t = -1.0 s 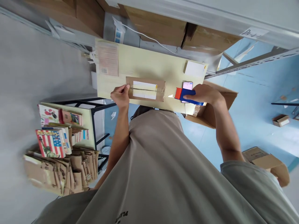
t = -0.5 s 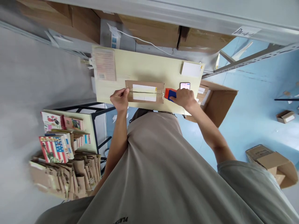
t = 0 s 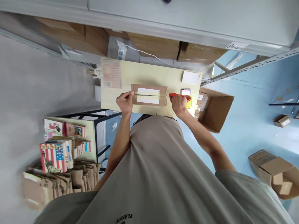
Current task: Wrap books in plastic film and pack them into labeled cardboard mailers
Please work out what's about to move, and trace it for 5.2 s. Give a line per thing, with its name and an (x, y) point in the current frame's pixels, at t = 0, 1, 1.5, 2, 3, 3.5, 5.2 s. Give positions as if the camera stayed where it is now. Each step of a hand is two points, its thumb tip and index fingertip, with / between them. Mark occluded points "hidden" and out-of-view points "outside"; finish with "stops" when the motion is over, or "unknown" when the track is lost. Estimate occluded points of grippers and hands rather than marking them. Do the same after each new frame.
orange and blue tape dispenser: (181, 81) outside outside stops
small labeled cardboard box: (149, 95) (149, 95) (151, 94) (150, 94) (151, 91) (154, 87) (152, 89)
left hand: (132, 92)/(133, 92) (174, 51)/(182, 31) (142, 92)/(140, 91) (137, 95)/(137, 97) (135, 90)/(136, 82) (139, 90)/(136, 89) (110, 84)/(108, 82)

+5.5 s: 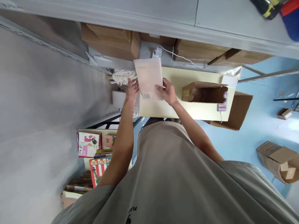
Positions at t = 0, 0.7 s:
small labeled cardboard box: (205, 93) (212, 94)
pale pink film-wrapped book: (149, 79) (215, 78)
left hand: (133, 75)/(141, 82) (195, 83)/(190, 83)
right hand: (154, 83)/(156, 82) (220, 94)/(215, 88)

